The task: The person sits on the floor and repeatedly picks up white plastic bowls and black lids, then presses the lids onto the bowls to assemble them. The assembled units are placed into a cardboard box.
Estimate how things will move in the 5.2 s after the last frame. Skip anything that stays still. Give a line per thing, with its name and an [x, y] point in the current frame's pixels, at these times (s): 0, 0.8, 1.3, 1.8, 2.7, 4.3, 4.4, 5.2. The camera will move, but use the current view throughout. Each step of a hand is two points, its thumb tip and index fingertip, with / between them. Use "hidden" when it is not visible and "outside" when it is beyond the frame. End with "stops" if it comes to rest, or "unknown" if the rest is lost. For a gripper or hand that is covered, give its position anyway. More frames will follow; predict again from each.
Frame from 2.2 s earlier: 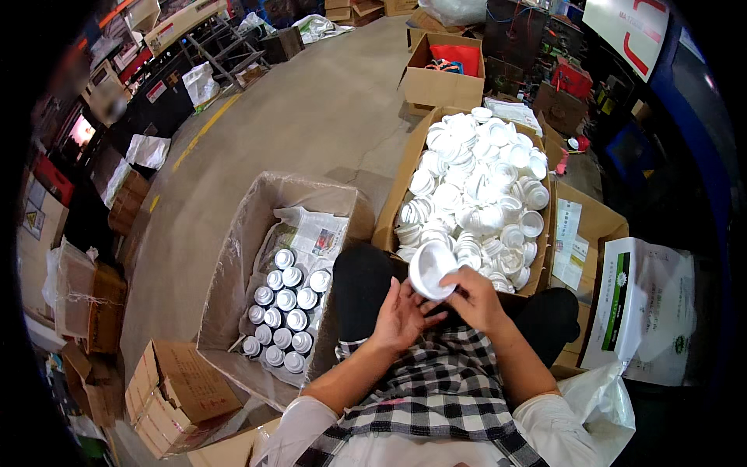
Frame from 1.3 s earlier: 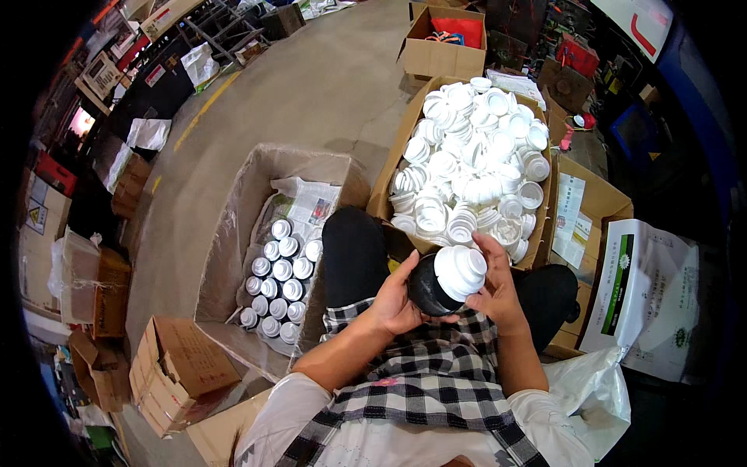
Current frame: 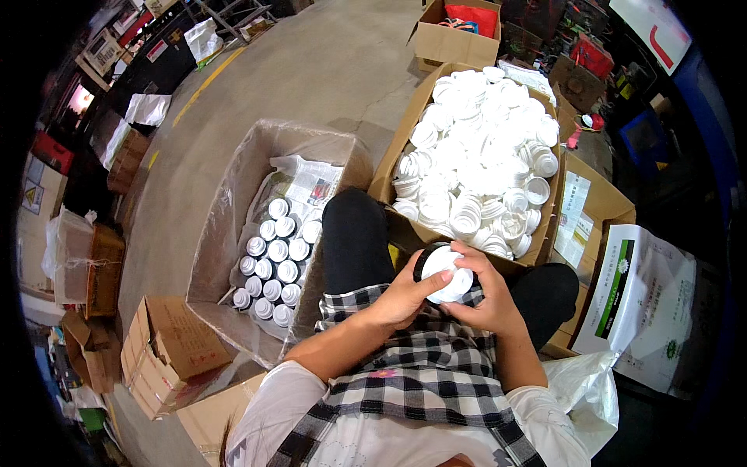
white plastic bowl: [447, 274] [445, 260] [374, 225] [270, 240] [282, 227] hidden hidden hidden
black round lid: [430, 262] [431, 257] [384, 245] [277, 251] hidden hidden hidden hidden
left hand: [442, 265]/[448, 254] [446, 261]/[439, 247] [351, 223]/[374, 221] [262, 241]/[268, 245] [295, 229]/[293, 232] [346, 206]/[338, 212] [346, 207]/[337, 213] [354, 207]/[347, 215]
right hand: [448, 309]/[458, 260] [467, 233]/[449, 234] [523, 218]/[522, 221] [465, 246]/[470, 244] [470, 248]/[475, 248] [526, 271]/[543, 263] [524, 273]/[541, 264] [524, 281]/[533, 277]

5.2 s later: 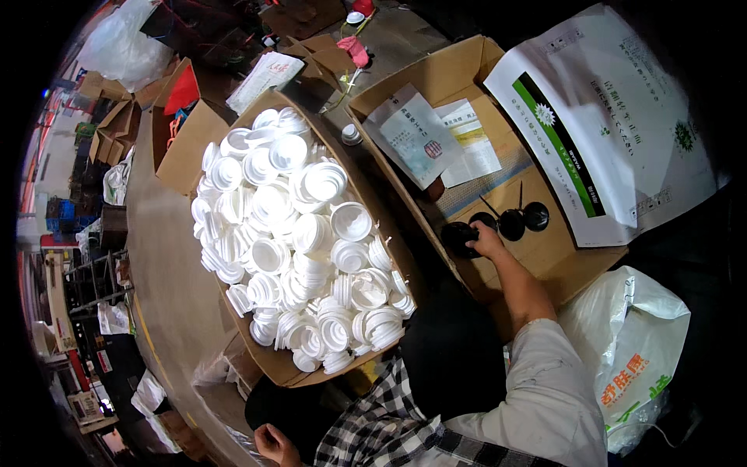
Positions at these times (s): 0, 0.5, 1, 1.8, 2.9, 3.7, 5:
pair of black plastic lids: [460, 238] [457, 242] [353, 445] outside [416, 451] [299, 356] [300, 311]
left hand: [267, 424]/[271, 429] [312, 408]/[294, 392] [345, 457]/[320, 438] outside [411, 443]/[423, 424] [284, 365]/[287, 345] [383, 343]/[384, 326]
right hand: [467, 243]/[473, 226] [469, 288]/[459, 252] outside/[352, 437] outside [409, 466]/[415, 453] [630, 355]/[639, 345] [514, 227]/[522, 220]

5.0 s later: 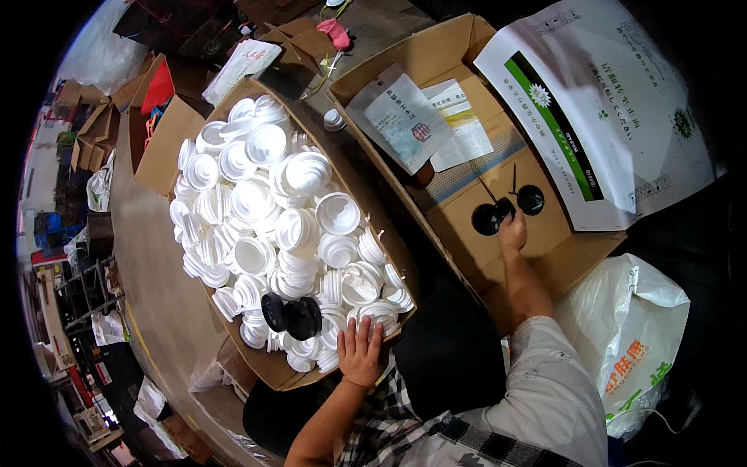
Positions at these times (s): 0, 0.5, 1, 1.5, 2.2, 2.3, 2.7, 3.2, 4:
black plastic lids with stems: [517, 205] [522, 204] [516, 214] [397, 223] [366, 462] [373, 464] outside [387, 460] [402, 439]
left hand: [379, 342]/[379, 324] [383, 345]/[384, 326] [387, 342]/[387, 321] [376, 366]/[347, 329] outside outside outside/[361, 463] outside/[365, 447] outside
right hand: [507, 211]/[516, 204] [518, 205]/[534, 186] [506, 208]/[520, 200] [407, 240]/[405, 198] outside outside outside outside [347, 411]/[343, 400]

